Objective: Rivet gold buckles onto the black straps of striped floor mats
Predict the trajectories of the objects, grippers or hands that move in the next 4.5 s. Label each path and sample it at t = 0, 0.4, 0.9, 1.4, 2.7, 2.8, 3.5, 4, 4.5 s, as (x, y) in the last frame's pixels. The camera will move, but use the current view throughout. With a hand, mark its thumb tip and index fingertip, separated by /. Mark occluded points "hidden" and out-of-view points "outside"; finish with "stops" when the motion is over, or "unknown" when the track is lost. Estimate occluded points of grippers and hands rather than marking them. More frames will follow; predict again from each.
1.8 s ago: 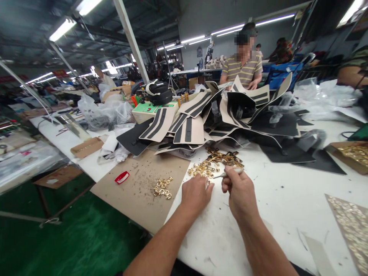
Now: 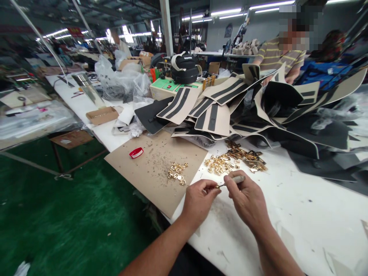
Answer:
awl with pale handle: (234, 181) (252, 176) (261, 177) (245, 178) (235, 182) (234, 181) (245, 184) (256, 178) (255, 174)
small gold buckle: (217, 187) (180, 176) hidden hidden hidden hidden hidden hidden hidden
small gold buckle: hidden hidden hidden (226, 187) (215, 185) (216, 184) (192, 187) hidden hidden
left hand: (219, 189)/(217, 187) (186, 176)/(189, 175) (214, 171)/(214, 174) (225, 181)/(227, 187) (216, 188)/(222, 182) (216, 188)/(221, 185) (190, 189)/(194, 188) (201, 170)/(204, 167) (213, 173)/(216, 172)
right hand: (226, 176)/(229, 185) (247, 169)/(245, 180) (254, 169)/(249, 179) (243, 169)/(241, 176) (226, 177)/(227, 183) (225, 178)/(226, 184) (236, 178)/(232, 184) (254, 170)/(246, 177) (252, 167)/(246, 175)

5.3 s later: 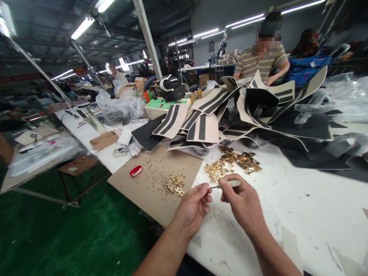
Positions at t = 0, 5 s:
awl with pale handle: (228, 184) (149, 170)
left hand: (208, 185)/(208, 186) (272, 162)/(260, 156)

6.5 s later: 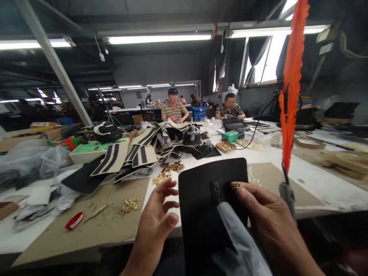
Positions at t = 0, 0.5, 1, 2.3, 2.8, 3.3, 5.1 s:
black and beige striped mat: (214, 215) (209, 235) (208, 214) (205, 235) (220, 264) (202, 262) (209, 200)
small gold buckle: (236, 186) (235, 203) (216, 218) (212, 225) (212, 242) (201, 254) hidden
left hand: (174, 210)/(174, 183) (202, 221)/(203, 215) (208, 227)/(210, 219) outside/(211, 233) (207, 270)/(202, 250) (198, 261)/(189, 252) (203, 186)/(197, 177)
right hand: (235, 192)/(230, 188) (236, 211)/(233, 206) (218, 221)/(217, 225) (221, 270)/(214, 226) (226, 258)/(210, 243) (217, 268)/(200, 258) (205, 184)/(206, 185)

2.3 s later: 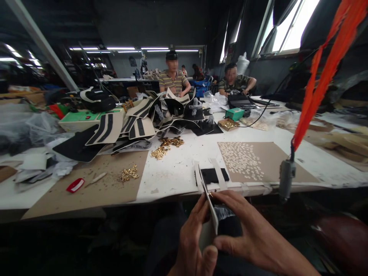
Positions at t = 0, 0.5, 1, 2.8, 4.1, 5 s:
black and beige striped mat: (208, 207) (226, 236) (204, 233) (206, 173) (196, 158) (197, 159)
small gold buckle: (210, 195) (211, 210) (199, 220) hidden hidden hidden
left hand: (215, 253)/(210, 202) (204, 233)/(199, 217) (195, 225)/(185, 217) (200, 160)/(195, 153) (197, 157)/(200, 156) (201, 163)/(199, 158)
right hand: (216, 232)/(213, 197) (223, 224)/(209, 211) (214, 232)/(198, 224) (203, 159)/(204, 160) (253, 176)/(251, 176) (252, 181)/(249, 179)

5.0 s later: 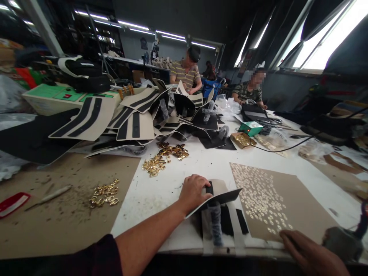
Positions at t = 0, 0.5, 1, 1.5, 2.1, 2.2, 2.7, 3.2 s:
black and beige striped mat: (214, 198) (217, 204) (220, 208) (220, 210) (215, 203) (215, 200) (200, 194) (215, 197)
grey electric screwdriver: (342, 247) (342, 247) (342, 247) (342, 247) (342, 247) (342, 247) (334, 244) (322, 200)
small metal backing plate: (281, 233) (215, 182) (211, 188) stops
left hand: (212, 196)/(210, 187) (212, 196)/(211, 186) (213, 195)/(211, 186) (213, 195)/(211, 186) (213, 194)/(212, 186) (212, 193)/(212, 186) (206, 185)/(212, 185) (212, 194)/(211, 187)
right hand: (289, 247)/(282, 239) (215, 181)/(217, 187) (212, 188)/(215, 193) (212, 188)/(215, 194) (213, 183)/(215, 186) (225, 179)/(225, 180) (337, 261)/(348, 262) (284, 189)/(291, 182)

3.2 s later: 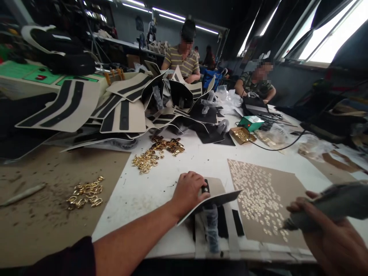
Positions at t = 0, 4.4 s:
black and beige striped mat: (210, 198) outside
grey electric screwdriver: (329, 207) outside
left hand: (208, 194)/(207, 187) outside
right hand: (289, 195)/(297, 187) (172, 201)/(171, 204)

